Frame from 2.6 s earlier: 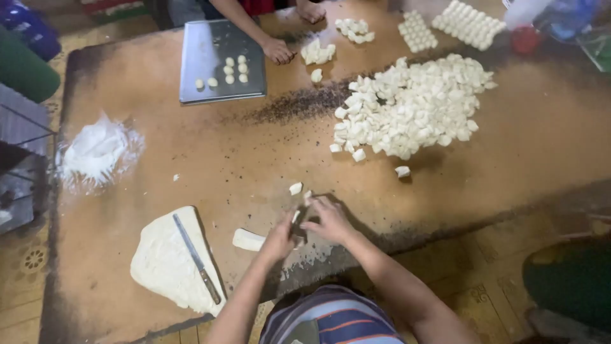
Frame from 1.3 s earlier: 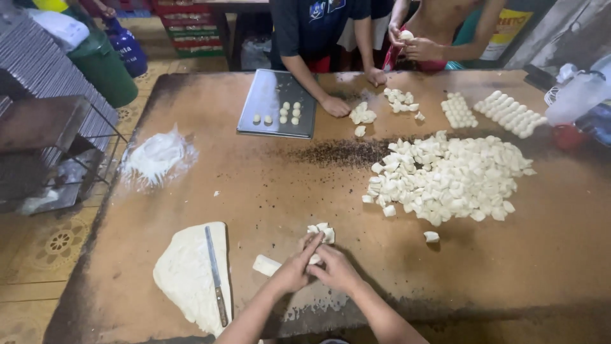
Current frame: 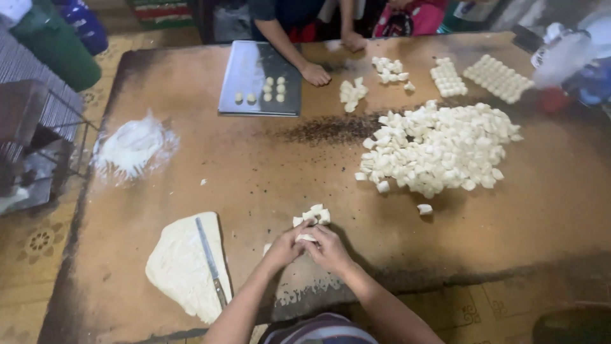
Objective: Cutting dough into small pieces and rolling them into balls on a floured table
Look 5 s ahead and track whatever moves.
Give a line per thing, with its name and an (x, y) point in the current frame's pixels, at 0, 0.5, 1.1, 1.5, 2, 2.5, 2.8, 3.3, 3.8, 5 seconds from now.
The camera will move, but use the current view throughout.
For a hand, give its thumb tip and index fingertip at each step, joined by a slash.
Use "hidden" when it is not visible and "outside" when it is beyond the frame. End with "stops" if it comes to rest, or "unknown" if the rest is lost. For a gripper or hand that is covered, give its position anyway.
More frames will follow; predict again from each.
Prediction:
dough strip: (305, 238) (310, 246) (305, 241) (325, 255) (320, 247) (313, 236) (321, 246) (323, 266) (318, 247) hidden
left hand: (304, 242)/(312, 217) (311, 258)/(318, 216) (302, 253)/(313, 212) (330, 261)/(326, 263) (325, 254)/(319, 256) (319, 247)/(327, 229) (329, 254)/(336, 246) (332, 267)/(332, 270) (317, 255)/(320, 255) (306, 247)/(296, 233)
right hand: (302, 241)/(300, 233) (299, 253)/(301, 233) (303, 248)/(308, 238) (324, 228)/(337, 227) (321, 229)/(326, 232) (304, 241)/(306, 228) (322, 246)/(333, 217) (323, 236)/(331, 237) (313, 238)/(321, 244) (358, 230)/(358, 224)

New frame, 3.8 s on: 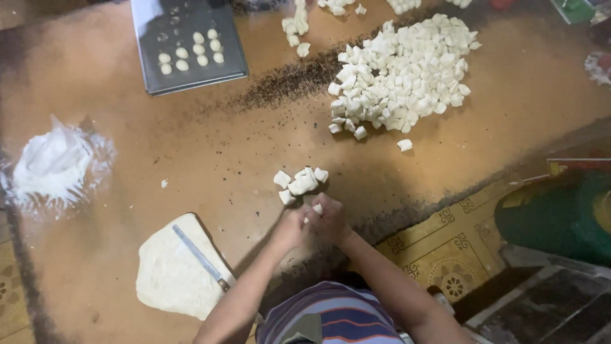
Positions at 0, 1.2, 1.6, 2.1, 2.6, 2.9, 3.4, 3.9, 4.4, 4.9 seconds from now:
long knife with wooden handle: (202, 260) (202, 260) (214, 265) (234, 235) (385, 229) (402, 235) (300, 228) (247, 169) (267, 188) (288, 243)
large flat slab of dough: (181, 268) (181, 268) (181, 268) (208, 267) (282, 197) (282, 196) (280, 195) (281, 201) stops
small lump of dough: hidden (279, 208) (180, 263) (168, 290) (327, 200) (275, 245) (233, 180) (241, 176) (244, 177) hidden
left hand: (312, 222)/(315, 220) (300, 217)/(285, 206) (204, 260)/(185, 252) (195, 277)/(172, 283) (352, 217)/(330, 197) (300, 253)/(281, 249) (248, 182)/(237, 178) (251, 180)/(242, 175) (252, 182)/(246, 174) (239, 180)/(243, 176)
right hand: (305, 207)/(314, 210) (342, 181)/(341, 175) (246, 295)/(243, 276) (266, 260)/(257, 251) (390, 256)/(388, 257) (402, 262)/(404, 247) (325, 263)/(317, 239) (261, 190)/(272, 173) (290, 222)/(278, 193) (313, 277)/(298, 245)

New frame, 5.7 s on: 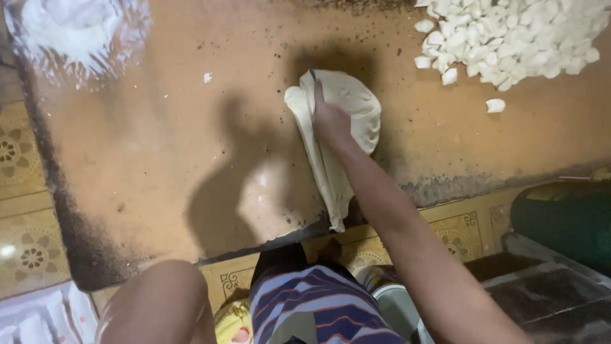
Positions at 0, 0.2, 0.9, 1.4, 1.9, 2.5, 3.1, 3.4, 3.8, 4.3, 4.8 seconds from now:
long knife with wooden handle: (315, 81) (321, 98) (338, 120) (370, 227) (333, 78) (383, 193) (371, 158) (421, 242) (436, 208) (345, 77) (426, 191)
small lump of dough: hidden hidden (244, 245) (293, 218) (268, 222) (318, 221) (348, 164) (360, 141) (374, 115) (341, 89) (368, 112)
left hand: (101, 213)/(114, 199) (164, 221)/(162, 212) (275, 241)/(264, 228) (310, 230)/(302, 221) (288, 229)/(278, 222) (333, 235)/(325, 223) (334, 97)/(334, 91) (377, 113)/(380, 104) (374, 127)/(371, 113) (344, 97)/(344, 85) (343, 92)/(337, 84)
right hand: (315, 115)/(316, 80) (326, 134)/(322, 99) (345, 159)/(343, 125) (380, 265)/(372, 229) (333, 111)/(337, 83) (393, 226)/(388, 199) (383, 194)/(375, 163) (423, 273)/(428, 249) (431, 242)/(438, 214) (357, 113)/(349, 85) (433, 220)/(431, 196)

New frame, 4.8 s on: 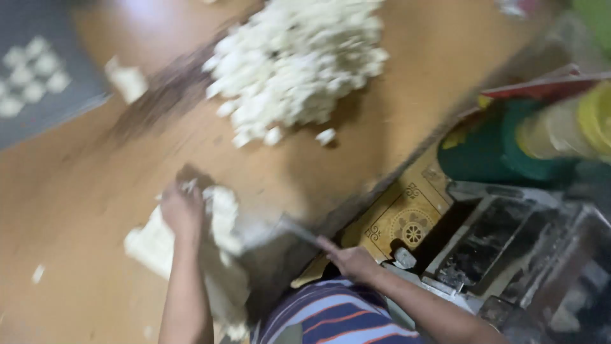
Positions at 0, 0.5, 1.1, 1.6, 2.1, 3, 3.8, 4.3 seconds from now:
long knife with wooden handle: (310, 236) (433, 117) outside stops
small lump of dough: (228, 193) (263, 194) (264, 195) hidden hidden hidden hidden hidden
long dough strip: hidden (274, 239) (281, 231) (270, 215) (286, 204) (292, 216) (280, 198) (302, 203)
left hand: (193, 190)/(184, 187) (275, 200)/(255, 182) (276, 193)/(258, 193) (204, 185)/(228, 188) (294, 206)/(292, 199) (301, 223)/(282, 189) (287, 201)/(279, 187) (297, 215)/(281, 173)
right hand: (331, 258)/(319, 237) (428, 139)/(434, 120) (362, 128)/(360, 117) (309, 238)/(294, 222) (285, 212)/(278, 202) (289, 220)/(292, 211) (282, 209)/(276, 197) (295, 213)/(295, 210)

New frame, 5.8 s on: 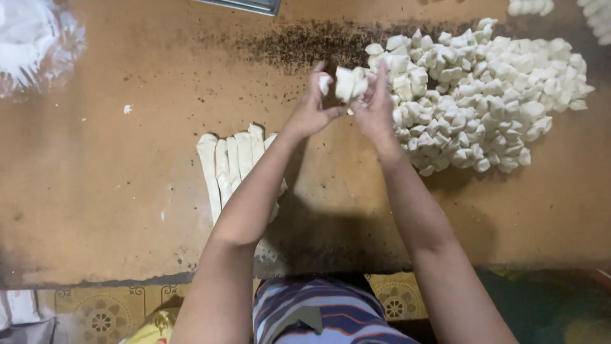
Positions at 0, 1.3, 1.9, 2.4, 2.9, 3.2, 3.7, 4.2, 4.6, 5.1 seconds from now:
handful of dough pieces: (349, 84) (334, 38) stops
long dough strip: hidden (369, 220) (330, 218) (358, 239) (352, 214) (345, 226) (340, 218) (357, 232) (358, 208) (362, 219)
left hand: (347, 115)/(324, 62) (365, 214)/(370, 195) (340, 227)/(340, 201) (366, 241)/(370, 237) (359, 222)/(358, 227) (349, 239)/(358, 209) (347, 232)/(347, 208) (365, 239)/(368, 236) (359, 219)/(362, 214) (356, 222)/(360, 216)
right hand: (349, 101)/(385, 61) (367, 226)/(368, 215) (337, 214)/(352, 183) (356, 199)/(365, 187) (350, 189)/(361, 197) (338, 225)/(328, 213) (341, 215)/(351, 184) (350, 194)/(365, 184) (344, 205)/(349, 204) (353, 220)/(353, 215)

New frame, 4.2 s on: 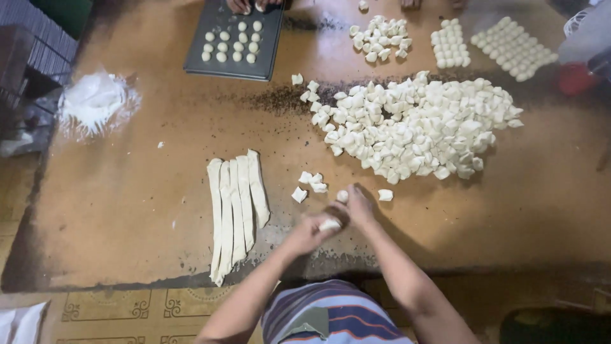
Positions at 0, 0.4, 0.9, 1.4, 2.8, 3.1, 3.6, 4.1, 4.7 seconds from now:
long dough strip: (329, 225) (331, 206) (332, 212) hidden hidden hidden hidden hidden hidden
long dough strip: (258, 188) (258, 188) (258, 188) (258, 188) (321, 211) (323, 206) (324, 226) (326, 224) (330, 216)
left hand: (337, 231)/(341, 230) (333, 217)/(337, 215) (329, 217)/(333, 214) (307, 203)/(290, 192) (326, 215)/(331, 205) (323, 212)/(328, 207) (342, 230)/(345, 232) (337, 225)/(333, 234) (341, 217)/(337, 224)
right hand: (331, 208)/(344, 199) (319, 204)/(325, 206) (325, 213)/(324, 208) (323, 212)/(340, 184) (325, 209)/(325, 207) (323, 209)/(321, 203) (335, 207)/(352, 200) (327, 203)/(338, 205) (334, 194)/(344, 199)

